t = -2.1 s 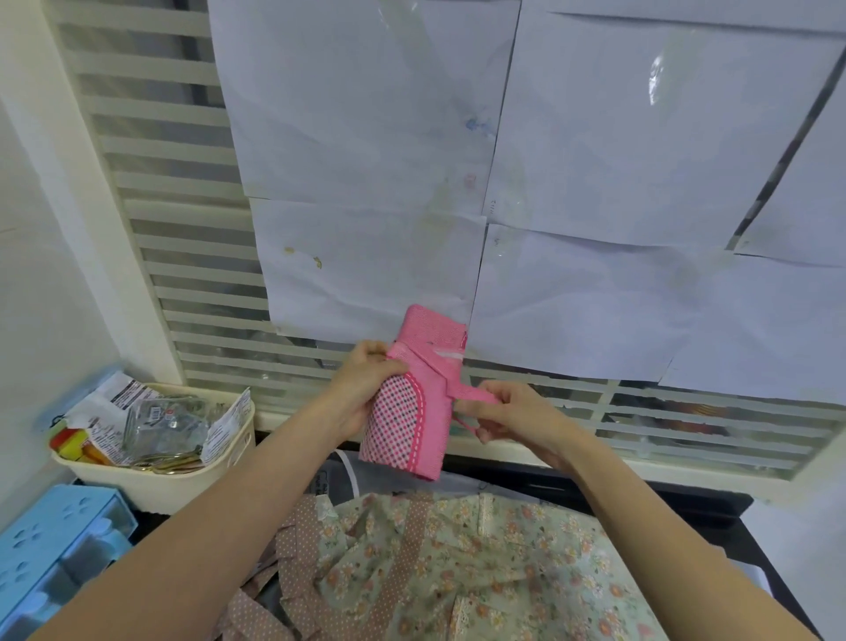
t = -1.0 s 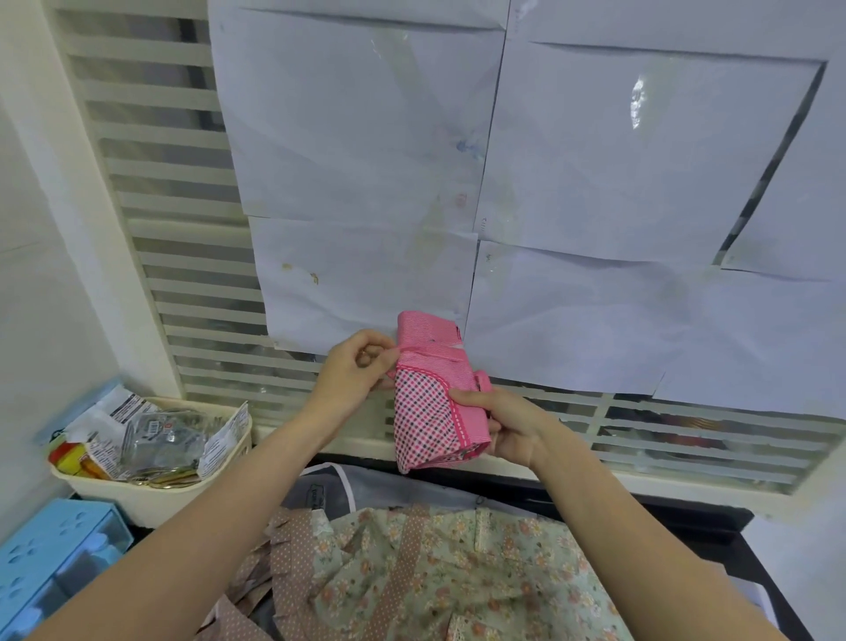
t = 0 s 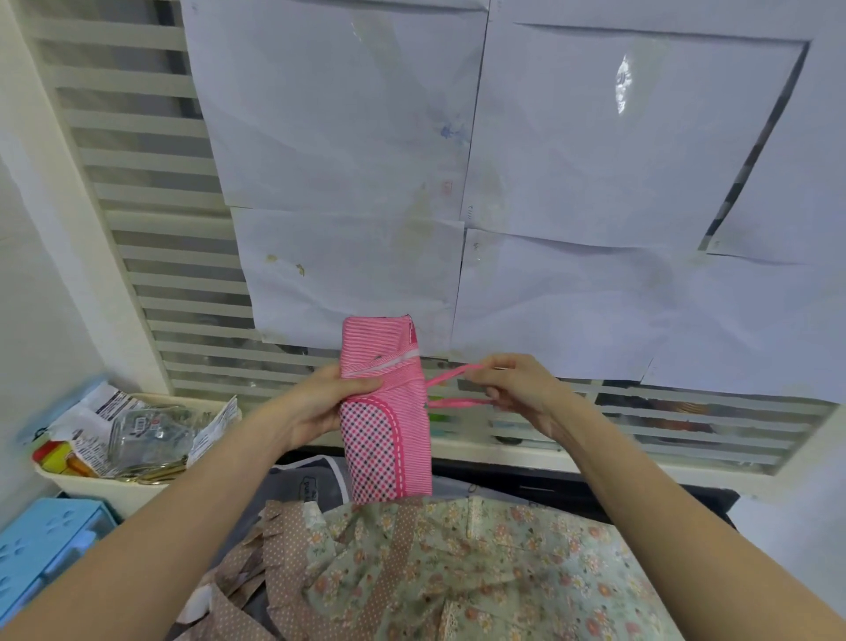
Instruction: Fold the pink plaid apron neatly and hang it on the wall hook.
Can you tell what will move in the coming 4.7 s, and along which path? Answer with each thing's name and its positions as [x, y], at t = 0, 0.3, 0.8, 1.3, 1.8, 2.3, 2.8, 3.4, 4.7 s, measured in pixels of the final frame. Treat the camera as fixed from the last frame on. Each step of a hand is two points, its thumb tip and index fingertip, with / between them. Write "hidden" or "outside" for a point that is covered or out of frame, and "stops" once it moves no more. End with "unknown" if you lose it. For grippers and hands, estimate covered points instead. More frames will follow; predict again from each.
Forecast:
pink plaid apron: [386, 407] [386, 390] [399, 373] [431, 372] [441, 359] [444, 356] [416, 364] [407, 392] [478, 474]
left hand: [384, 387]/[392, 375] [384, 369]/[385, 364] [401, 358]/[403, 351] [422, 372]/[422, 387] [408, 387]/[414, 401] [415, 369]/[421, 381] [422, 368]/[425, 366] [407, 394]/[412, 365] [455, 365]/[485, 349]
right hand: [463, 376]/[472, 382] [445, 388]/[426, 398] [423, 435]/[452, 431] [420, 414]/[408, 406] [455, 399]/[448, 389] [455, 380]/[442, 378] [430, 407]/[418, 397] [490, 442]/[484, 459] [454, 436]/[457, 418]

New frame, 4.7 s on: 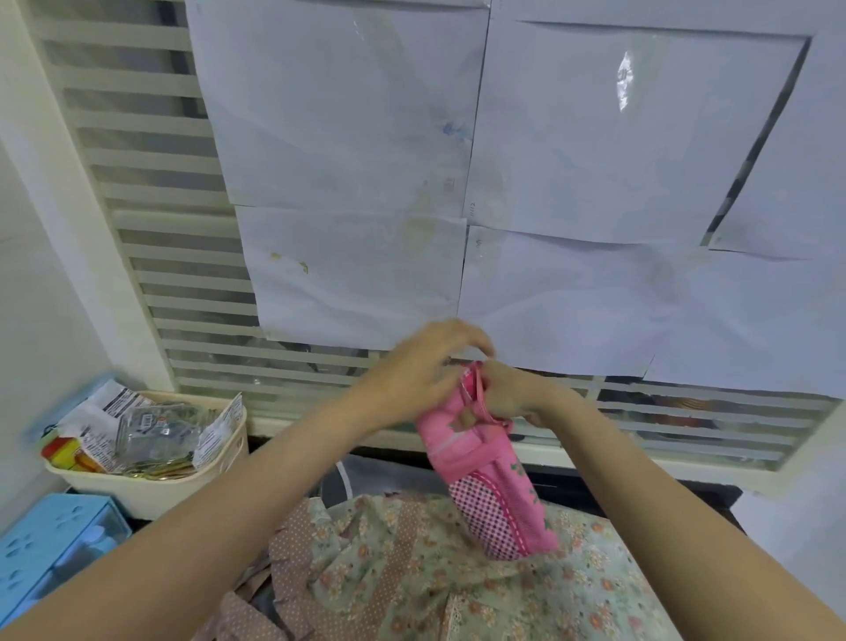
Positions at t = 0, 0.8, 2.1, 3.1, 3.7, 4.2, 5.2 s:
pink plaid apron: [481, 469] [476, 382] [422, 160] outside outside outside hidden
left hand: [458, 361]/[488, 346] [403, 370]/[399, 366] [443, 124]/[438, 122] outside outside outside [423, 297]/[446, 265]
right hand: [458, 432]/[460, 415] [492, 358]/[495, 348] [428, 60]/[457, 55] outside outside outside [490, 303]/[473, 297]

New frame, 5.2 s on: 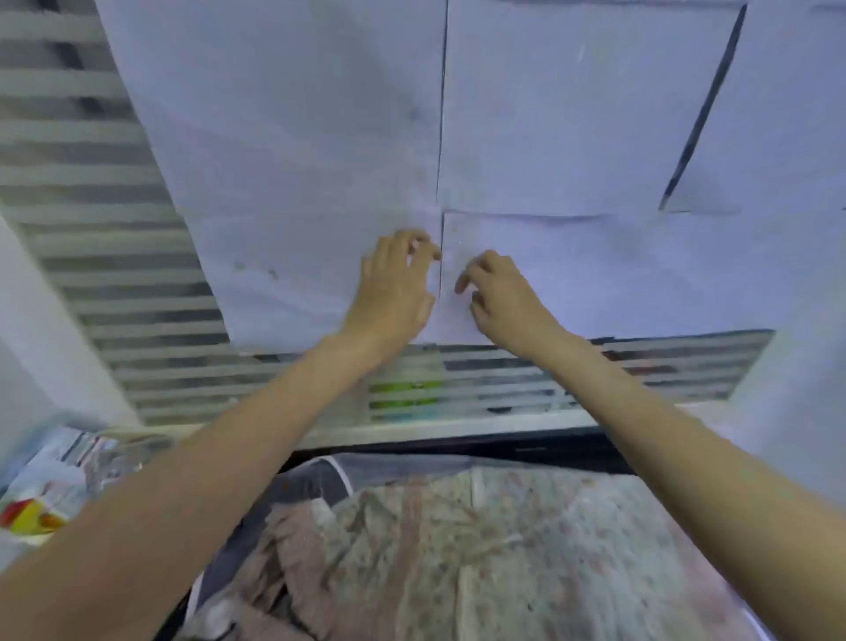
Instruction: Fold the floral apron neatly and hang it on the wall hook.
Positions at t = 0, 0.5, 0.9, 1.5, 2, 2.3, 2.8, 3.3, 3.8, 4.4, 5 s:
floral apron with pink dotted trim: [463, 555] [505, 624] [495, 616] outside [730, 620] [778, 289] [598, 554] [574, 556] [564, 543] [642, 621] [628, 602]
left hand: [414, 297]/[432, 261] [423, 564]/[398, 541] [415, 581]/[373, 572] [497, 413]/[489, 405] [493, 175]/[490, 160] [332, 69]/[318, 68] [367, 600]/[389, 547] [479, 552]/[498, 502] [488, 574]/[477, 536] [563, 552]/[604, 490] outside/[624, 615]
right hand: [480, 294]/[461, 290] [456, 525]/[425, 505] [434, 499]/[431, 509] [578, 509]/[529, 479] [593, 476]/[557, 426] [789, 154]/[773, 119] [674, 591]/[646, 500] [632, 575]/[598, 505] [642, 535]/[626, 526] [705, 579]/[646, 559] outside

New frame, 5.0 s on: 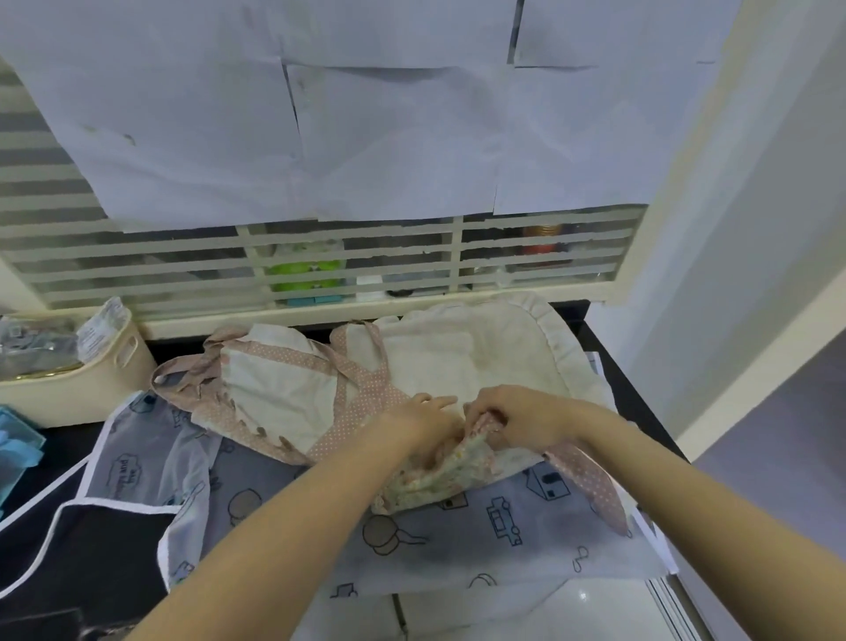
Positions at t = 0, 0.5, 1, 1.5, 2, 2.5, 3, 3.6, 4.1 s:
floral apron with pink dotted trim: [423, 386] [423, 403] [416, 416] [392, 449] [369, 417] [381, 402] [394, 438] [403, 459] [446, 438]
left hand: [427, 457]/[462, 427] [397, 426]/[388, 396] [197, 497]/[178, 487] [238, 428]/[242, 374] [85, 415]/[75, 406] [206, 436]/[217, 424] [239, 466]/[259, 439] outside/[350, 596] [388, 436]/[385, 419]
right hand: [490, 437]/[463, 433] [509, 403]/[489, 420] [512, 421]/[505, 429] [292, 400]/[273, 377] [292, 337]/[295, 346] [258, 441]/[247, 412] [304, 417]/[301, 400] [380, 579]/[388, 506] [455, 510]/[455, 487]

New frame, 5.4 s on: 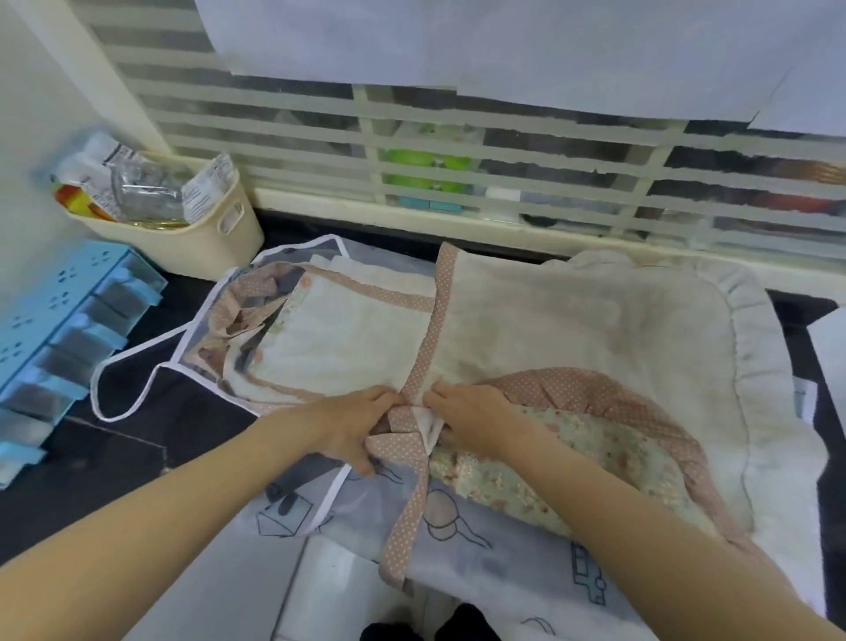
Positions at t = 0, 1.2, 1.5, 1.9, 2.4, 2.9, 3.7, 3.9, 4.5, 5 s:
floral apron with pink dotted trim: [509, 377] [515, 378] [509, 384] [507, 384] [513, 399] [513, 395] [523, 405] [515, 404] [520, 405] [502, 403]
left hand: [377, 468]/[406, 394] [543, 495]/[520, 467] [508, 496]/[514, 455] [546, 553]/[527, 518] [610, 559]/[597, 523] [553, 462]/[578, 428] [408, 399]/[446, 393] [421, 406]/[444, 397] [435, 360]/[433, 360] [441, 370]/[429, 369]
right hand: [436, 415]/[422, 396] [654, 488]/[671, 507] [707, 456]/[712, 455] [709, 459]/[741, 464] [778, 489]/[783, 523] [655, 481]/[651, 447] [452, 439]/[460, 455] [420, 431]/[431, 434] [638, 436]/[652, 412] [515, 444]/[518, 390]

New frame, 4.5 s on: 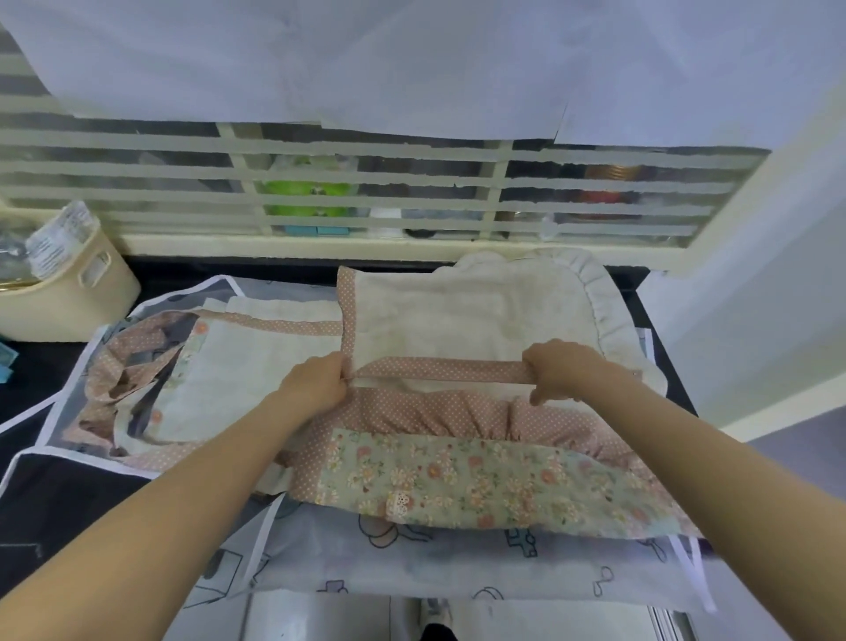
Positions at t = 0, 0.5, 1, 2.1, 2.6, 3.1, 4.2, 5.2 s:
floral apron with pink dotted trim: [430, 397] [415, 399] [413, 401] [426, 402] [427, 409] [411, 418] [401, 405] [397, 419]
left hand: [346, 374]/[343, 374] [353, 382]/[340, 383] [350, 368]/[351, 359] [418, 341]/[403, 332] [379, 345]/[390, 318] [329, 398]/[351, 367] [366, 348]/[359, 343] [353, 345]/[352, 326]
right hand: [527, 399]/[534, 376] [432, 433]/[428, 385] [440, 401]/[442, 375] [506, 351]/[514, 349] [539, 383]/[528, 367] [561, 371]/[546, 368] [404, 284]/[396, 273] [477, 330]/[476, 319]

